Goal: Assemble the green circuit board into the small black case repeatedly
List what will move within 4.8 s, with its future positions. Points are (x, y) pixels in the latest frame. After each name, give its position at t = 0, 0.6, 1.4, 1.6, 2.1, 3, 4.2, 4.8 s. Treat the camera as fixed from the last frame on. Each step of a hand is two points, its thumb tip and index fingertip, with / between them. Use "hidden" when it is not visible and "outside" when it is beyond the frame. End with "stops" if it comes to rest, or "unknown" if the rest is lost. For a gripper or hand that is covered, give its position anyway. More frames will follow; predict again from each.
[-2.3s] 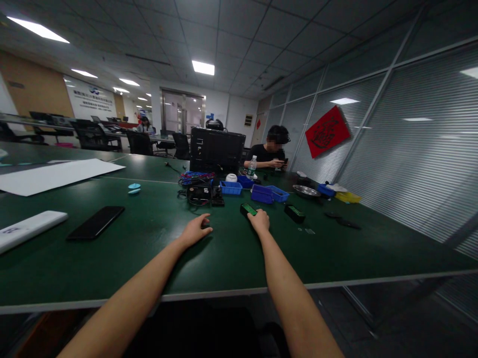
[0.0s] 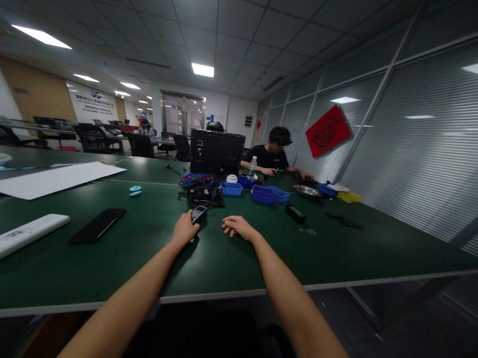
small black case: (198, 215) (138, 209) (189, 216) (212, 218) (225, 217) (260, 207) (235, 217) (233, 222)
left hand: (196, 223)/(193, 210) (143, 215)/(132, 209) (191, 221)/(183, 208) (216, 225)/(206, 210) (204, 219)/(200, 208) (204, 219)/(201, 210) (205, 219)/(203, 211) (205, 220)/(206, 214)
right hand: (225, 223)/(223, 222) (225, 223)/(223, 222) (225, 224)/(223, 222) (227, 219)/(225, 218) (226, 226)/(227, 211) (260, 210)/(267, 204) (240, 214)/(241, 219) (260, 217)/(263, 211)

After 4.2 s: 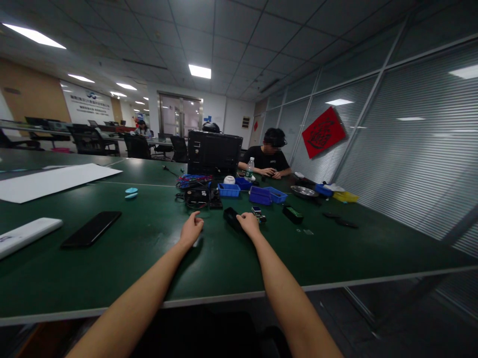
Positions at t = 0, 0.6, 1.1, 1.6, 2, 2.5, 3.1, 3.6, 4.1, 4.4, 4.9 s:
small black case: (233, 219) (231, 224) (231, 224) (231, 224) (231, 224) (222, 229) (219, 226) (220, 227) (222, 225) (244, 216) (238, 219)
green circuit board: (258, 213) (257, 212) (257, 212) (248, 214) (236, 215) (229, 208) (219, 216) (219, 222) (223, 221) (245, 211) (239, 214)
left hand: (202, 221)/(200, 213) (203, 222)/(203, 215) (202, 222)/(203, 216) (203, 222)/(203, 216) (205, 224)/(204, 216) (218, 235)/(213, 213) (214, 232)/(208, 213) stops
right hand: (238, 216)/(238, 221) (258, 218)/(260, 212) (255, 216)/(261, 213) (251, 213)/(258, 214) (239, 220)/(240, 214) (234, 214)/(235, 206) (227, 222)/(225, 213) (225, 226)/(224, 212) (227, 228)/(229, 219) (248, 212)/(252, 215) (243, 216)/(245, 216)

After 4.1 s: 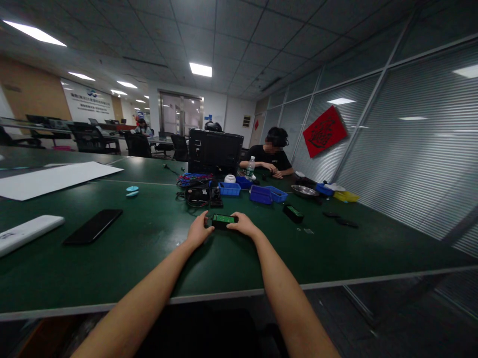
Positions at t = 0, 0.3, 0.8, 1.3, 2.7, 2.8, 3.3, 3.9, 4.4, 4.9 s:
small black case: (222, 223) (244, 215) (238, 217) (231, 216) (241, 213) (236, 214) (208, 219) (180, 213) (137, 210) (141, 211)
green circuit board: (223, 219) (245, 210) (239, 212) hidden hidden hidden hidden hidden hidden hidden
left hand: (212, 228)/(207, 211) (212, 227)/(208, 212) (212, 227)/(208, 213) (212, 228)/(209, 213) (212, 227)/(209, 214) (213, 226)/(210, 214) (215, 226)/(210, 212) (180, 219)/(178, 207) (143, 214)/(129, 206) (147, 212)/(130, 209)
right hand: (227, 227)/(230, 218) (248, 211)/(253, 213) (243, 214)/(245, 214) (233, 222)/(236, 212) (241, 213)/(245, 207) (236, 214)/(238, 207) (224, 220)/(220, 218) (229, 220)/(227, 218) stops

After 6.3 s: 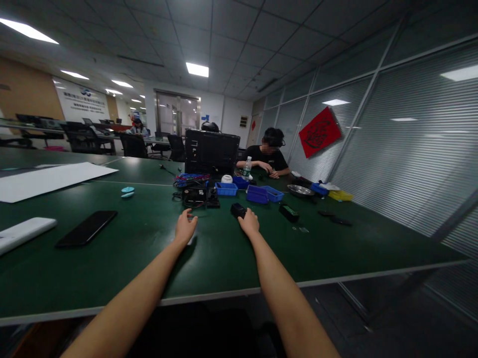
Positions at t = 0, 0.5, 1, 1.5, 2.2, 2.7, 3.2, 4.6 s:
small black case: (238, 212) (244, 210) (246, 210) (230, 213) (192, 217) (136, 211) (205, 217) (252, 207)
left hand: (196, 217)/(191, 210) (196, 217)/(191, 209) (196, 217)/(191, 209) (196, 218)/(193, 210) (189, 226)/(189, 211) (142, 217)/(126, 207) (207, 229)/(201, 217) (201, 222)/(201, 211)
right hand: (239, 217)/(247, 209) (243, 214)/(252, 213) (246, 215)/(253, 215) (230, 220)/(237, 217) (217, 227)/(215, 223) (221, 225)/(218, 222) (222, 223)/(219, 220) (250, 212)/(258, 207)

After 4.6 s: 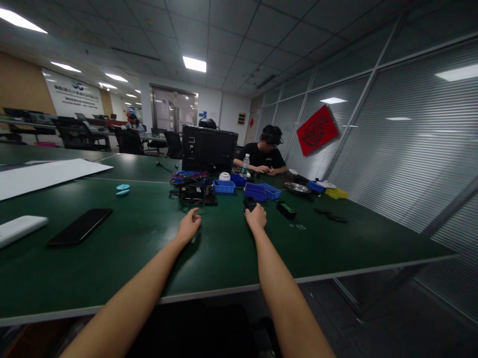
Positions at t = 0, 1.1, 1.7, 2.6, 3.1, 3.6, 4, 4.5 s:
small black case: (249, 205) (222, 221) (222, 221) (210, 223) stops
green circuit board: hidden (248, 208) (236, 210) (231, 213) (229, 202) (210, 212) (212, 210) (211, 216)
left hand: (199, 220)/(198, 209) (201, 220)/(202, 212) (217, 233)/(221, 225) (210, 230)/(206, 209) (205, 227)/(200, 207) stops
right hand: (248, 209)/(256, 204) (237, 211)/(234, 213) (239, 214)/(243, 209) (230, 218)/(237, 209) (231, 208)/(235, 204) (215, 218)/(217, 209) (216, 216)/(219, 210) (214, 221)/(216, 213)

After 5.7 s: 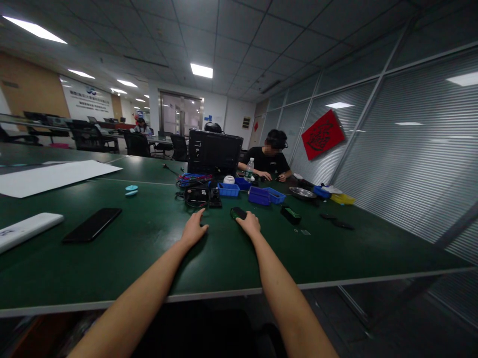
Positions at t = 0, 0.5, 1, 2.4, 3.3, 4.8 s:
small black case: (238, 215) (228, 216) (227, 215) (175, 213) (155, 208) (244, 211)
left hand: (206, 226)/(204, 209) (207, 226)/(204, 210) (207, 225)/(204, 210) (177, 218)/(174, 208) (160, 212)/(147, 206) (206, 223)/(204, 210)
right hand: (238, 219)/(246, 213) (228, 225)/(234, 213) (226, 217)/(233, 218) (227, 224)/(222, 222) (227, 224)/(222, 221) (244, 217)/(250, 214)

